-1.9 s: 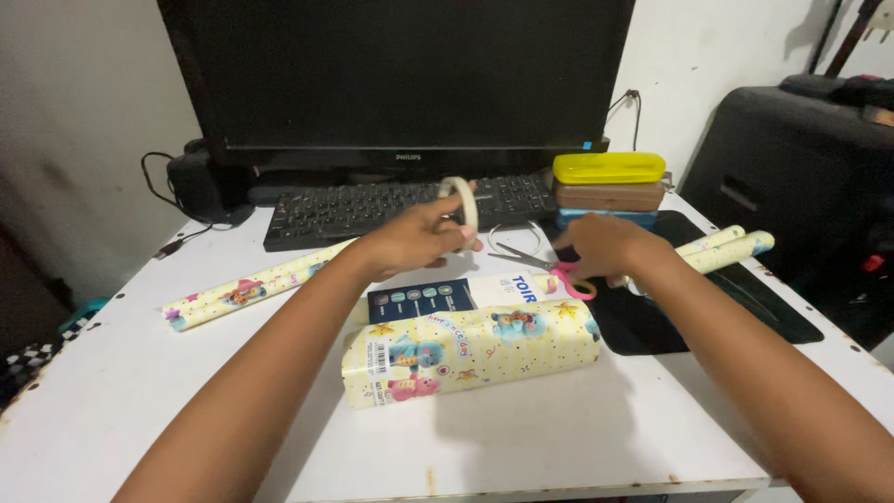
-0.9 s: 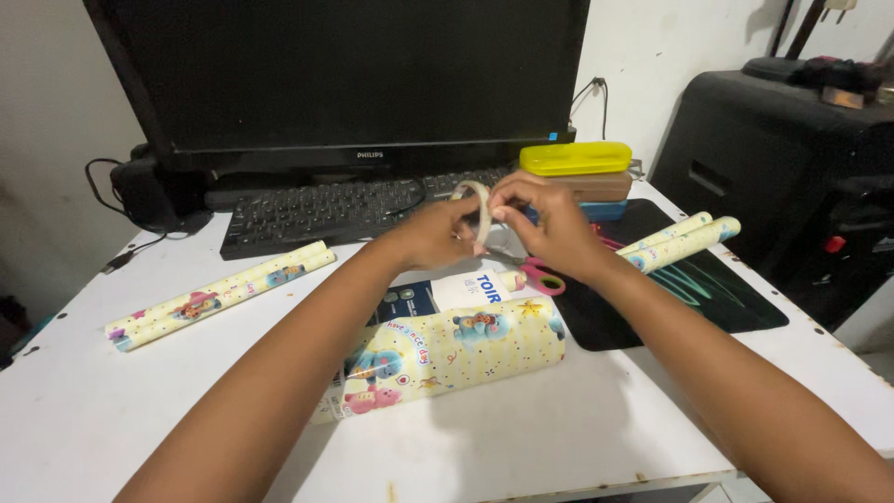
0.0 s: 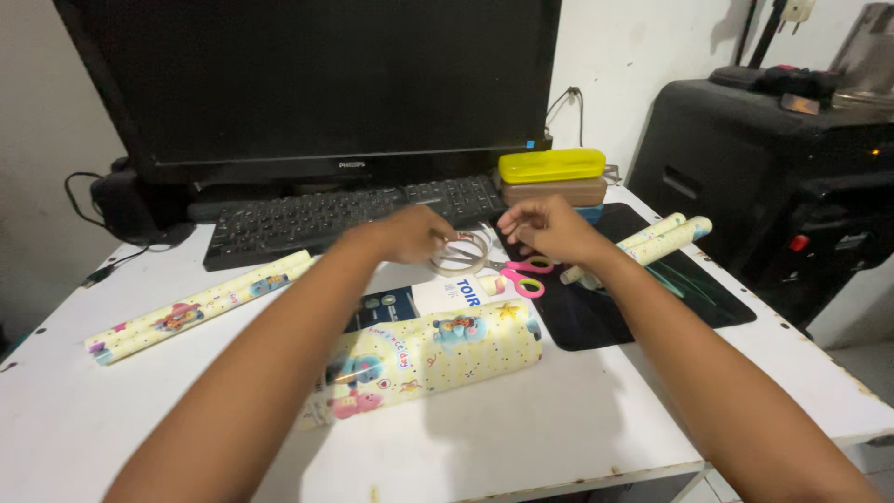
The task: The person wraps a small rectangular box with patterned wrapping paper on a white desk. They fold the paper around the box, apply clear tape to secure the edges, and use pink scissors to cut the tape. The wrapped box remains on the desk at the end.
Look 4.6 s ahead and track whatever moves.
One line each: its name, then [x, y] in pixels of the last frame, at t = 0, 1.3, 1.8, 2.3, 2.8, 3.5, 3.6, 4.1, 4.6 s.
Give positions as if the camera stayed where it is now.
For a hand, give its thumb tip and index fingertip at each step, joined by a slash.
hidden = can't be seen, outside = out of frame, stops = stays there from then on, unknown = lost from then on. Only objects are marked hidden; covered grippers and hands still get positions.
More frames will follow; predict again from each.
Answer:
roll of clear tape: [458, 254] hidden hidden hidden hidden [430, 257] stops
small rectangular box: [426, 299] [415, 307] [411, 313] [411, 313] [411, 313] hidden hidden hidden hidden
yellow patterned wrapping paper sheet: [426, 358] [422, 360] [421, 364] [421, 366] [417, 366] [419, 350] [420, 345] [417, 337] [413, 349]
left hand: [444, 249]/[458, 240] [392, 328]/[393, 295] [376, 294]/[381, 265] [366, 290]/[383, 236] [377, 287]/[373, 246] [373, 358]/[372, 332] [372, 375]/[365, 355] [375, 408]/[372, 380] [349, 427]/[365, 398]
right hand: [512, 237]/[499, 230] [435, 286]/[411, 262] [434, 258]/[405, 243] [416, 290]/[400, 256] [434, 266]/[394, 228] [456, 312]/[434, 290] [459, 322]/[440, 305] [480, 371]/[477, 356] [473, 404]/[460, 377]

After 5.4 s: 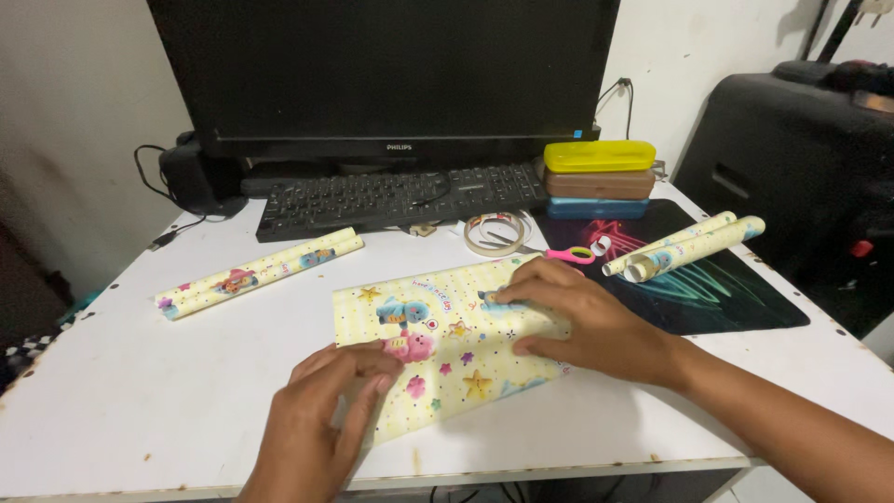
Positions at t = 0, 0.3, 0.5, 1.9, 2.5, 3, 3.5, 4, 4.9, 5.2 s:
yellow patterned wrapping paper sheet: [454, 340] [458, 337] [460, 335] [455, 316] [458, 317] [448, 319] [446, 322] [445, 321] [457, 316] [457, 315]
left hand: [386, 385]/[396, 368] [382, 369]/[366, 328] [377, 360]/[322, 318] [348, 295]/[336, 319] [392, 363]/[345, 308] [403, 343]/[356, 309] [390, 344]/[379, 325] [379, 347]/[369, 333] [400, 345]/[432, 303] [397, 347]/[434, 304]
right hand: [516, 354]/[495, 304] [523, 351]/[538, 276] [527, 347]/[558, 254] [529, 276]/[559, 204] [496, 329]/[484, 293] [459, 336]/[453, 296] [457, 328]/[448, 303] [459, 332]/[448, 299] [507, 336]/[488, 299] [535, 344]/[511, 308]

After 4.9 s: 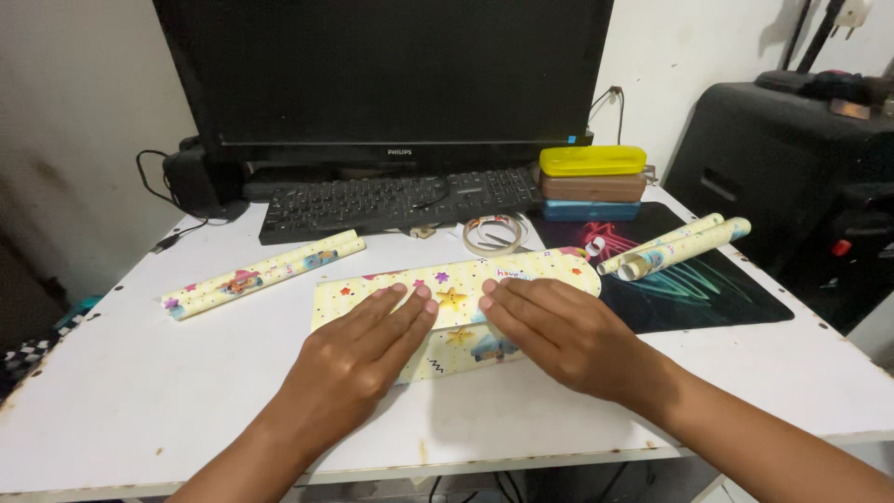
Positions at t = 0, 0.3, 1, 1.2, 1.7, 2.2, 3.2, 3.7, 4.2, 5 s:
roll of clear tape: [492, 233] [492, 233] [492, 233] [492, 233] [492, 233] [492, 233] hidden hidden [536, 213] [476, 173]
small rectangular box: [454, 319] [451, 318] [454, 322] [451, 325] [441, 295] [440, 294] [432, 265] [433, 263] [433, 263] [429, 269]
yellow patterned wrapping paper sheet: [454, 314] [453, 314] [455, 322] [454, 325] [441, 295] [440, 291] [434, 262] [433, 261] [435, 260] [429, 269]
left hand: [398, 344]/[430, 302] [395, 346]/[431, 303] [418, 347]/[429, 311] [437, 317]/[421, 295] [434, 291]/[410, 245] [426, 294]/[413, 260] [425, 265]/[443, 231] [422, 264]/[440, 246] [417, 263]/[454, 236] [471, 204]/[454, 184]
right hand: [503, 333]/[484, 298] [530, 341]/[506, 306] [471, 312]/[443, 275] [473, 320]/[444, 276] [460, 293]/[430, 245] [569, 271]/[537, 233] [522, 247]/[519, 227] [529, 242]/[531, 241] [546, 206]/[546, 206] [487, 127]/[491, 118]

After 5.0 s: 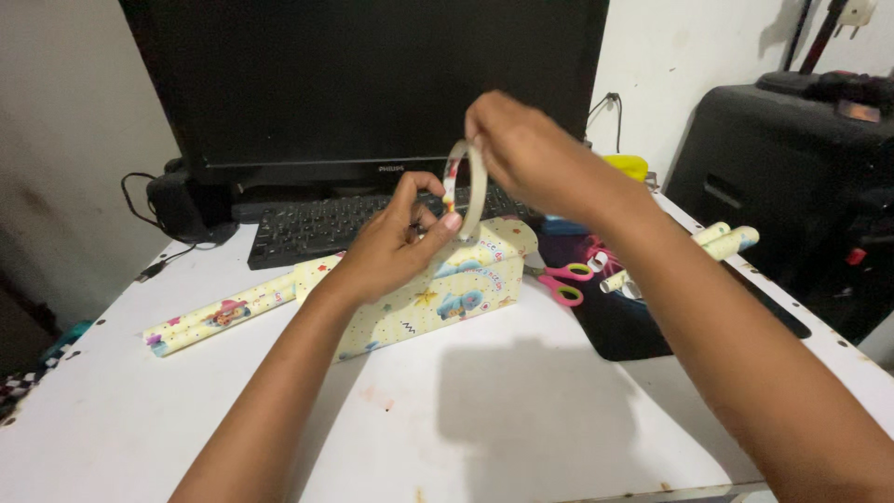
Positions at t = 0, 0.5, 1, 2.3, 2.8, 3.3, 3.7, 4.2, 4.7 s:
roll of clear tape: [465, 190] [431, 200] [432, 199] [433, 197] [426, 208] [420, 209] [429, 205] stops
pink scissors: [548, 275] [548, 275] [548, 275] [548, 275] [548, 275] [548, 275] [547, 278] [577, 237] [546, 191]
left hand: [461, 221]/[444, 198] [456, 217]/[450, 230] [454, 218]/[450, 231] [458, 224]/[450, 243] [432, 192]/[428, 203] [425, 186]/[423, 184] [431, 175]/[433, 178] [432, 169]/[437, 172] [429, 172]/[439, 173]
right hand: [476, 139]/[480, 130] [437, 184]/[442, 172] [450, 159]/[448, 162] [466, 137]/[461, 150] [451, 159]/[444, 157] [467, 180]/[460, 155] [571, 299]/[555, 271] [610, 247]/[594, 247] [571, 215]/[551, 190]

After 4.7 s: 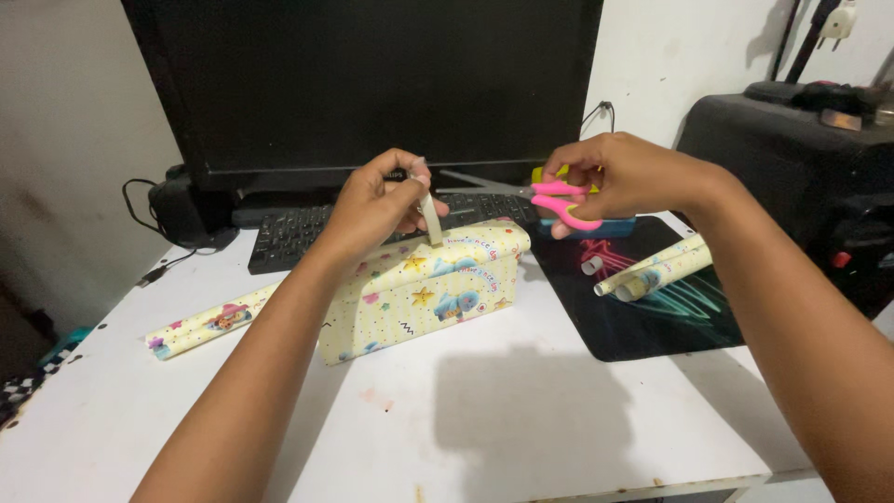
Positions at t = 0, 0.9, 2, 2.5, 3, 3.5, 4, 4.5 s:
roll of clear tape: [427, 211] [437, 217] [446, 217] [449, 222] [448, 219] [448, 217] [437, 212] [454, 198]
pink scissors: [538, 194] [532, 191] [536, 205] [535, 202] [535, 205] [526, 201] [543, 211] [555, 259]
left hand: [424, 177]/[434, 178] [438, 165]/[446, 181] [462, 192]/[465, 182] [466, 201]/[471, 189] [467, 193]/[474, 183] [468, 191]/[473, 180] [452, 179]/[456, 165] [462, 187]/[451, 144]
right hand: [563, 218]/[543, 194] [558, 211]/[533, 187] [561, 239]/[537, 215] [559, 234]/[540, 212] [560, 238]/[537, 215] [549, 237]/[527, 212] [568, 253]/[536, 216] [576, 275]/[574, 242]

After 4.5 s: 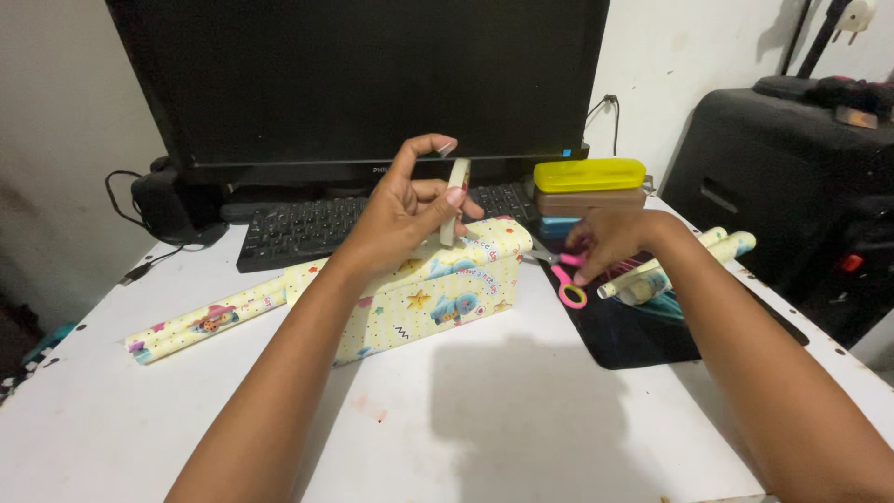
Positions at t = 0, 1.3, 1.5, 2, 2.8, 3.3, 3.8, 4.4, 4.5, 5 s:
roll of clear tape: [454, 201] [461, 198] [463, 198] [469, 198] [502, 211] [517, 200] [520, 226] [533, 295] [534, 296] [528, 308]
pink scissors: [557, 264] [567, 287] [567, 287] [567, 287] [567, 287] [567, 287] [567, 287] hidden hidden hidden
left hand: [463, 190]/[452, 144] [470, 198]/[461, 151] [472, 198]/[465, 157] [476, 201]/[466, 191] [471, 208]/[456, 199] [465, 214]/[468, 204] [474, 218]/[477, 225] [482, 237]/[465, 252] stops
right hand: [578, 281]/[576, 246] [541, 292]/[542, 289] [547, 301]/[551, 290] [546, 300]/[553, 296] [521, 176]/[509, 179] [504, 190]/[501, 176] [508, 230]/[507, 214] [510, 281]/[513, 271] [512, 285]/[518, 254] [512, 290]/[506, 276]

